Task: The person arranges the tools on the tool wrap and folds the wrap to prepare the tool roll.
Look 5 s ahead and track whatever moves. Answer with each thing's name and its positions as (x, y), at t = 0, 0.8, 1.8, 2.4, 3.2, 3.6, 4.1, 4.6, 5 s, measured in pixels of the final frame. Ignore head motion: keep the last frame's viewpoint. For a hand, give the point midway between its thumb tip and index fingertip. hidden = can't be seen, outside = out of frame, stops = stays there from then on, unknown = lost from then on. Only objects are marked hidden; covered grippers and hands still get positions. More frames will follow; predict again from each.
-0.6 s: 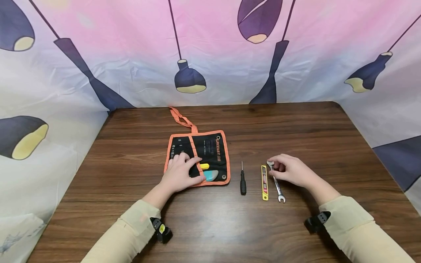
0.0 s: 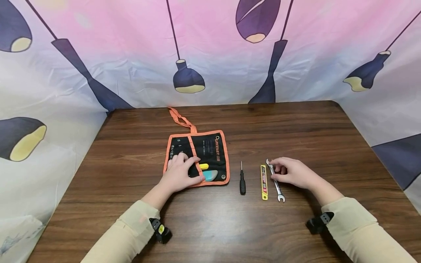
silver open-end wrench: (276, 181) (275, 181) (277, 169) (277, 165) (277, 162) (276, 162) stops
right hand: (266, 171) (268, 174) (272, 170) (274, 174) (278, 170) (277, 171) (276, 170) (274, 168) (274, 166)

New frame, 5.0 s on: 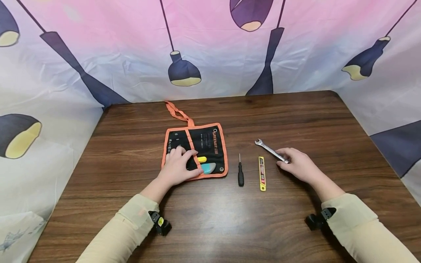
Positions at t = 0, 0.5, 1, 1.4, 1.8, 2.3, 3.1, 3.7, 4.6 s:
silver open-end wrench: (272, 152) (267, 148) (260, 142) (251, 141) (242, 143) (234, 144) (217, 149) (211, 149) (203, 151)
right hand: (272, 158) (269, 153) (261, 145) (252, 143) (242, 145) (234, 146) (217, 149) (210, 150) (201, 150)

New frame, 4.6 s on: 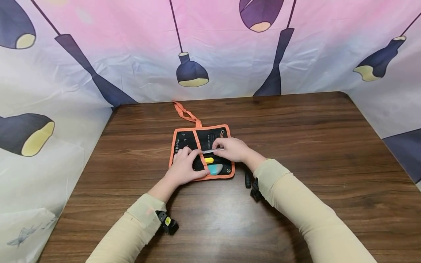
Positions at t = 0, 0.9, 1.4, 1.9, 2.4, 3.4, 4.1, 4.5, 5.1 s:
right hand: (208, 151) (203, 153) (207, 152) (221, 152) (219, 152) (209, 153) (206, 152) (214, 146) (238, 142)

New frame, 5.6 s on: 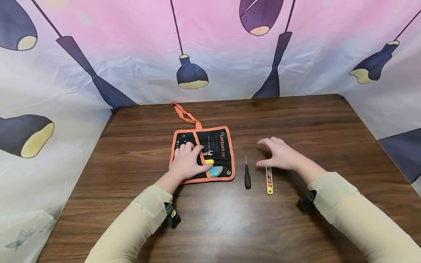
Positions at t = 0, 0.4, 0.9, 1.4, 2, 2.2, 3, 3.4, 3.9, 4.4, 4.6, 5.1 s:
yellow blade case: (269, 178) (269, 178) (272, 173) (272, 169) (269, 163) (270, 159) (259, 147) (246, 145) (230, 141) (215, 143) (214, 143) (210, 145)
right hand: (252, 155) (257, 162) (259, 162) (260, 162) (263, 163) (264, 161) (259, 151) (247, 150) (233, 146) (220, 147) (219, 147) (214, 148)

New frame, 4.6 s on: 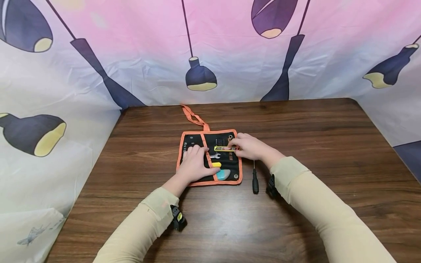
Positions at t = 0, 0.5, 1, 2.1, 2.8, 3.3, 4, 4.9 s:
yellow blade case: (227, 148) (221, 150) (220, 150) (217, 149) stops
right hand: (227, 150) (222, 151) (219, 151) (218, 149) (225, 149) (221, 147) (225, 148) (221, 149)

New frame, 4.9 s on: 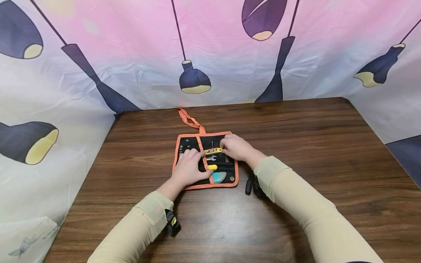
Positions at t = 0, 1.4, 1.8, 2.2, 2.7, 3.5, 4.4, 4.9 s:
right hand: (216, 151) (201, 154) (202, 154) (202, 153) (202, 154) (201, 152) (222, 150) (230, 157)

